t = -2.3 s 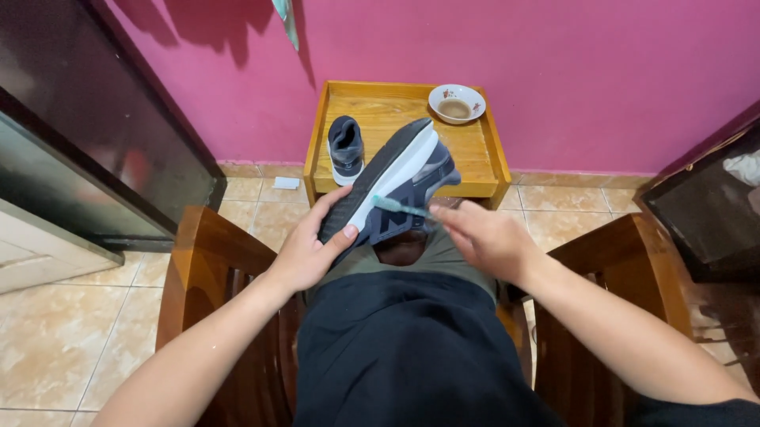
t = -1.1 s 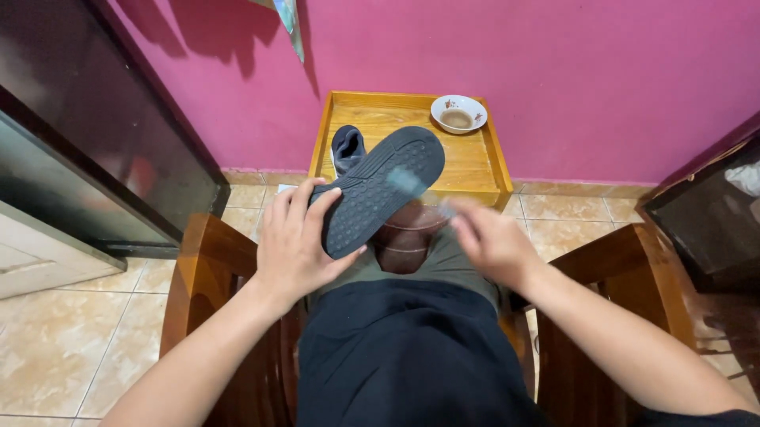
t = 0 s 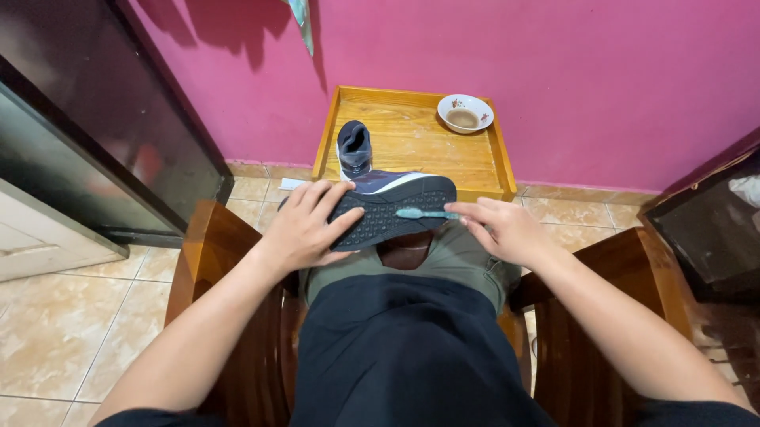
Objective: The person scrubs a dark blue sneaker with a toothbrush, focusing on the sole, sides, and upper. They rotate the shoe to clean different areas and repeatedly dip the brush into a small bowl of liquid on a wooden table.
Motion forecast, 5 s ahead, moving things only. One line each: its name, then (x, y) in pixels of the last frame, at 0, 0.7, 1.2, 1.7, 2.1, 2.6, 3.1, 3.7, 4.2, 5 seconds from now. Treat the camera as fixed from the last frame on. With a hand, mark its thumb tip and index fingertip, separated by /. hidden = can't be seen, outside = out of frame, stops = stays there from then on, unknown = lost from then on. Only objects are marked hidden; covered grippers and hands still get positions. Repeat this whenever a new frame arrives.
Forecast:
dark blue sneaker: (378, 210) (395, 226) (406, 125) (383, 67) (365, 47) (392, 74) (396, 84) (371, 71) (366, 72) (384, 107)
teal toothbrush: (435, 215) (430, 228) (484, 144) (449, 131) (417, 156) (433, 95) (427, 118) (392, 120) (398, 106) (399, 127)
left hand: (361, 244)/(363, 209) (380, 260)/(384, 217) (385, 149)/(345, 110) (427, 122)/(365, 97) (416, 104)/(332, 64) (384, 136)/(348, 73) (391, 138)/(358, 82) (381, 127)/(333, 76) (362, 129)/(325, 72) (369, 162)/(345, 99)
right hand: (466, 220)/(450, 210) (449, 256)/(450, 193) (432, 197)/(476, 135) (407, 130)/(445, 118) (379, 164)/(410, 122) (450, 94)/(458, 104) (449, 116)/(462, 126) (413, 112)/(422, 122) (416, 106)/(422, 117) (421, 128)/(429, 134)

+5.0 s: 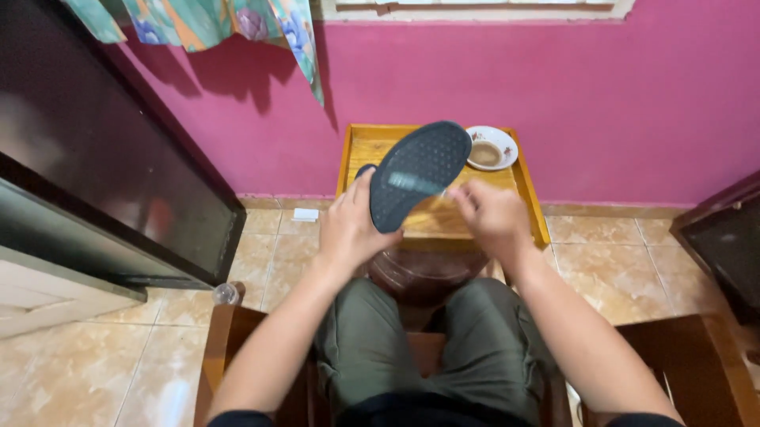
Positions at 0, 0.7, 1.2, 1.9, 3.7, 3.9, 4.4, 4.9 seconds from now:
dark blue sneaker: (416, 176) (419, 195) (423, 195) (422, 188) (418, 196) (428, 197) stops
teal toothbrush: (430, 189) (461, 195) (446, 197) (431, 203) (431, 211) (441, 214) (440, 197) (471, 203)
left hand: (399, 235)/(372, 167) (395, 251)/(376, 183) (397, 249)/(380, 180) (395, 240)/(382, 197) (397, 250)/(405, 197) (405, 252)/(413, 198) (405, 251)/(412, 195) (400, 252)/(393, 185)
right hand: (455, 193)/(463, 195) (486, 213)/(481, 197) (463, 220)/(461, 206) (447, 227)/(444, 215) outside (454, 394)/(433, 335) (465, 216)/(459, 201) (487, 224)/(479, 209)

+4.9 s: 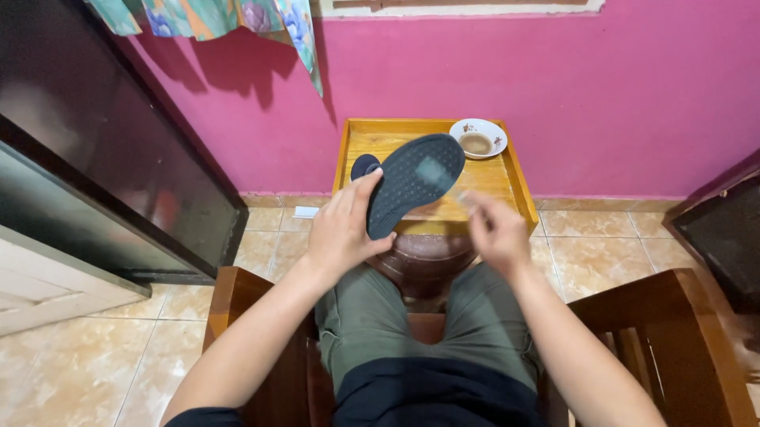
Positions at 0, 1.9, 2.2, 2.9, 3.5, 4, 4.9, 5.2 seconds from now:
dark blue sneaker: (411, 183) (425, 214) (421, 207) (436, 214) (406, 191) stops
teal toothbrush: (455, 190) (466, 217) (462, 209) (493, 196) (446, 189) (455, 198) (463, 191) (441, 197)
right hand: (471, 209)/(463, 195) (473, 249)/(484, 181) (470, 244)/(480, 174) (474, 250)/(503, 176) (448, 225)/(439, 202) (444, 233)/(445, 214) (452, 231)/(449, 208) (456, 229)/(446, 207)

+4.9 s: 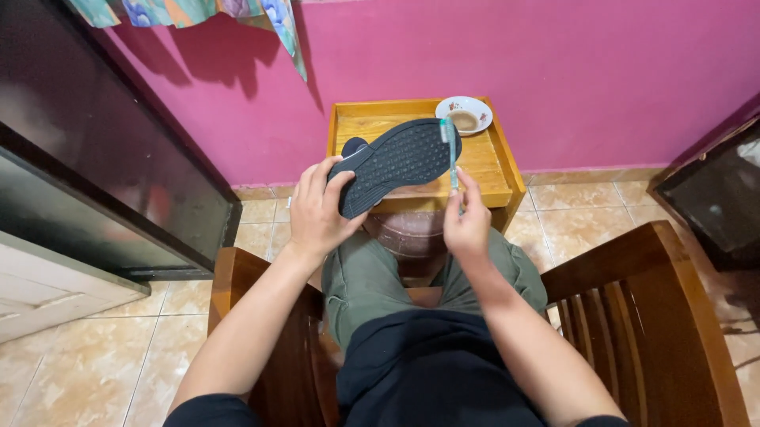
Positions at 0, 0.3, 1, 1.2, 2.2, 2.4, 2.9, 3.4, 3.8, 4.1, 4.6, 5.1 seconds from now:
dark blue sneaker: (394, 164) (393, 163) (401, 161) (418, 174) (406, 162) (402, 160) (399, 156) (406, 166) (403, 163) (409, 168) (406, 163) (401, 158)
teal toothbrush: (452, 160) (432, 168) (494, 160) (514, 152) (438, 172) (436, 175) (423, 194) (478, 153) (436, 187) (441, 162) (430, 187) (430, 195)
left hand: (366, 199)/(353, 172) (365, 199)/(350, 171) (374, 203)/(354, 171) (385, 209)/(370, 179) (373, 198)/(359, 165) (371, 194)/(355, 164) (367, 194)/(356, 164) (377, 199)/(365, 169) (373, 197)/(361, 167) (378, 198)/(367, 169) (374, 197)/(363, 167) (369, 193)/(357, 164)
right hand: (445, 199)/(441, 178) (448, 198)/(438, 177) (507, 203)/(499, 175) (525, 195)/(526, 164) (458, 208)/(444, 187) (457, 204)/(445, 182) (444, 219)/(436, 200) (486, 191)/(480, 165) (454, 214)/(446, 194) (461, 195)/(450, 171) (454, 211)/(442, 192) (453, 221)/(440, 202)

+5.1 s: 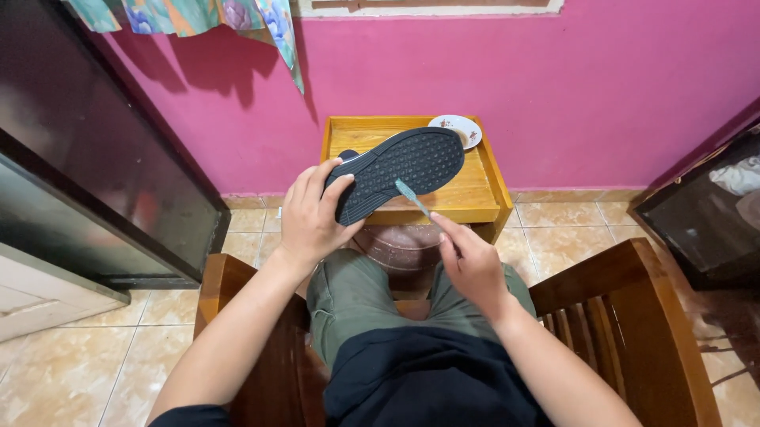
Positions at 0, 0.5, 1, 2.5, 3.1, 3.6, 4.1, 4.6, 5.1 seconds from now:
dark blue sneaker: (394, 171) (400, 172) (400, 172) (396, 165) (397, 161) (400, 167) (389, 186) (390, 198) (383, 174)
teal toothbrush: (422, 208) (440, 161) (395, 217) (472, 158) (426, 194) (442, 184) (424, 190) (414, 209) (462, 197)
left hand: (361, 204)/(351, 175) (367, 206)/(359, 176) (368, 205)/(357, 175) (363, 200)/(349, 169) (365, 202)/(346, 168) (369, 207)/(349, 171) (371, 216)/(337, 173) (367, 212)/(340, 181) (360, 193)/(333, 170)
right hand: (443, 234)/(431, 215) (451, 198)/(443, 170) (417, 244)/(405, 225) (480, 195)/(473, 166) (444, 218)/(439, 202) (449, 222)/(447, 200) (437, 224)/(432, 203) (440, 230)/(431, 213) (465, 222)/(468, 199)

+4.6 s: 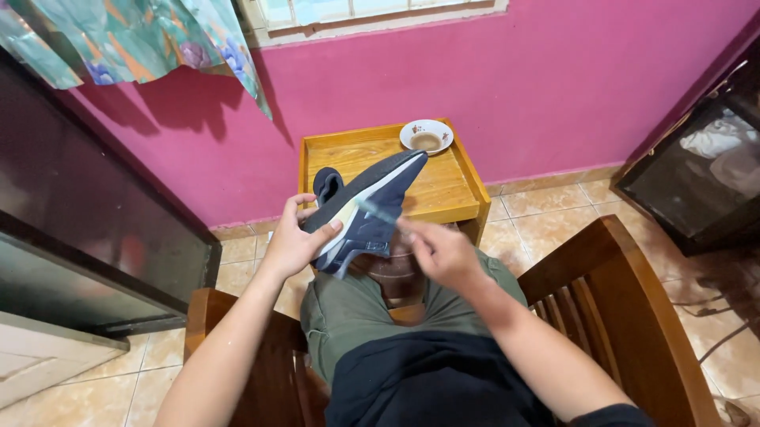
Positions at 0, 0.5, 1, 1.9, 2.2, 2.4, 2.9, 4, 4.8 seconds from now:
dark blue sneaker: (362, 210) (351, 187) (353, 189) (348, 185) (372, 196) (377, 212) (381, 226) (366, 215) (376, 224)
teal toothbrush: (386, 217) (429, 199) (386, 190) (402, 186) (446, 184) (461, 179) (430, 227) (455, 202) (426, 233)
left hand: (339, 227)/(311, 200) (329, 209)/(302, 190) (334, 209)/(301, 186) (334, 224)/(288, 174) (352, 229)/(317, 189) (352, 238)/(327, 212) (351, 252)/(341, 239) (344, 262)/(332, 244) (349, 273)/(347, 254)
right hand: (414, 234)/(403, 219) (436, 223)/(435, 201) (423, 202)/(408, 190) (446, 183)/(441, 178) (482, 191)/(481, 181) (486, 204)/(480, 183) (472, 251)/(454, 235) (474, 251)/(463, 219) (469, 254)/(455, 235)

